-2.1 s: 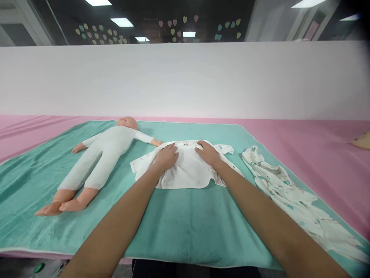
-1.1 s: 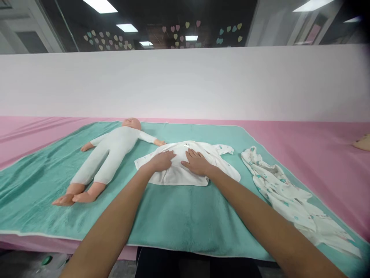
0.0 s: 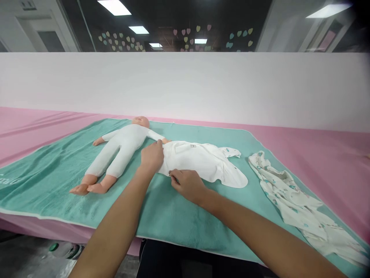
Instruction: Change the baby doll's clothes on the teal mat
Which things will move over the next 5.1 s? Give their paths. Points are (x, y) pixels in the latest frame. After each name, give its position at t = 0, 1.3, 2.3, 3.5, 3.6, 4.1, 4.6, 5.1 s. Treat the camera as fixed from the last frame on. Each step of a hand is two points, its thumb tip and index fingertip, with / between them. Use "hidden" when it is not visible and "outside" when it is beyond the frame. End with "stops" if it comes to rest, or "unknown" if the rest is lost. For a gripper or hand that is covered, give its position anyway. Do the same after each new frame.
baby doll with white cloth body: (128, 140) (128, 140) (128, 140) (125, 137) (127, 137) (134, 139) (207, 159) (207, 159)
left hand: (160, 149)/(160, 148) (221, 185)/(225, 176) (225, 187)/(224, 195) (113, 137)/(119, 144) (116, 137)/(122, 144) (120, 144)/(125, 141) (202, 173)/(193, 159) (176, 143)/(176, 148)
right hand: (174, 178)/(173, 178) (240, 159)/(241, 166) (197, 161)/(200, 152) (143, 134)/(141, 135) (140, 133)/(139, 134) (150, 132)/(147, 130) unknown

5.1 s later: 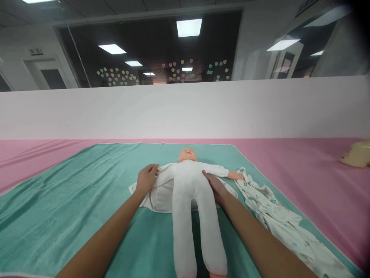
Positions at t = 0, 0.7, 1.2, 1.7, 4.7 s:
baby doll with white cloth body: (190, 181) (185, 184) (188, 186) (192, 183) (179, 185)
white patterned baby shirt: (163, 193) (166, 196) (163, 196) (157, 196) (166, 179)
left hand: (158, 168)/(160, 172) (154, 176)/(153, 177) (148, 175)/(148, 174) (164, 174)/(170, 171) (187, 196)/(190, 191)
right hand: (202, 171)/(197, 176) (157, 182)/(159, 178) (155, 180)/(160, 177) (159, 175)/(162, 175) (188, 181)/(191, 171)

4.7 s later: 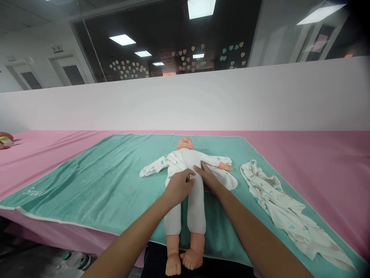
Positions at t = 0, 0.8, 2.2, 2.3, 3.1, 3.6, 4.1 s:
baby doll with white cloth body: (187, 170) (186, 167) (174, 163) (174, 162) (177, 166) (174, 172) (180, 170)
white patterned baby shirt: (175, 164) (173, 171) (199, 175) (200, 174) (206, 172) (188, 164) (187, 163)
left hand: (193, 178)/(196, 175) (182, 147)/(183, 144) (197, 154)/(201, 152) (198, 154)/(201, 153) (209, 161)/(208, 155) (187, 148)/(191, 148) (184, 165)/(193, 167)
right hand: (195, 167)/(198, 160) (196, 165)/(196, 159) (227, 152)/(227, 158) (233, 151)/(230, 155) (221, 155)/(216, 148) (205, 172)/(191, 160) (199, 170)/(197, 168)

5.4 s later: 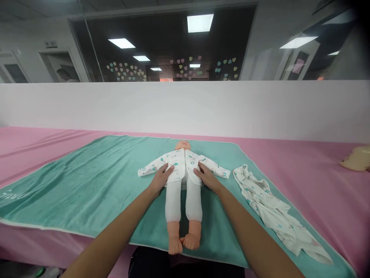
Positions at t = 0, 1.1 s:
left hand: (174, 166)/(173, 164) (149, 168)/(151, 168)
right hand: (195, 169)/(194, 162) (220, 180)/(221, 186)

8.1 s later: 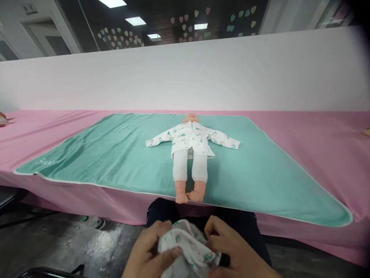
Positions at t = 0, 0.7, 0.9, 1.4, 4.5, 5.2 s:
white patterned baby pants: (186, 249) (198, 247) (194, 250) (216, 251) (191, 248) (184, 215)
left hand: (178, 247)/(176, 242) (191, 234)/(188, 234) (198, 240)/(193, 241) (205, 264)/(203, 271) (170, 245)/(190, 210) (191, 193)/(193, 189)
right hand: (207, 273)/(210, 265) (212, 227)/(198, 226) (195, 274)/(191, 253) (232, 213)/(226, 227) outside/(182, 258) (207, 190)/(205, 190)

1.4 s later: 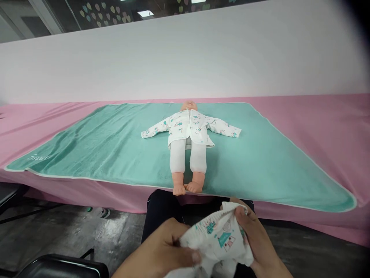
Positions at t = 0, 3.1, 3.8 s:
white patterned baby pants: (215, 243) (189, 242) (182, 207)
left hand: (204, 257)/(202, 263) (167, 239)/(188, 202) (189, 185)/(191, 181)
right hand: (233, 205)/(226, 218) outside/(179, 254) (207, 180)/(204, 181)

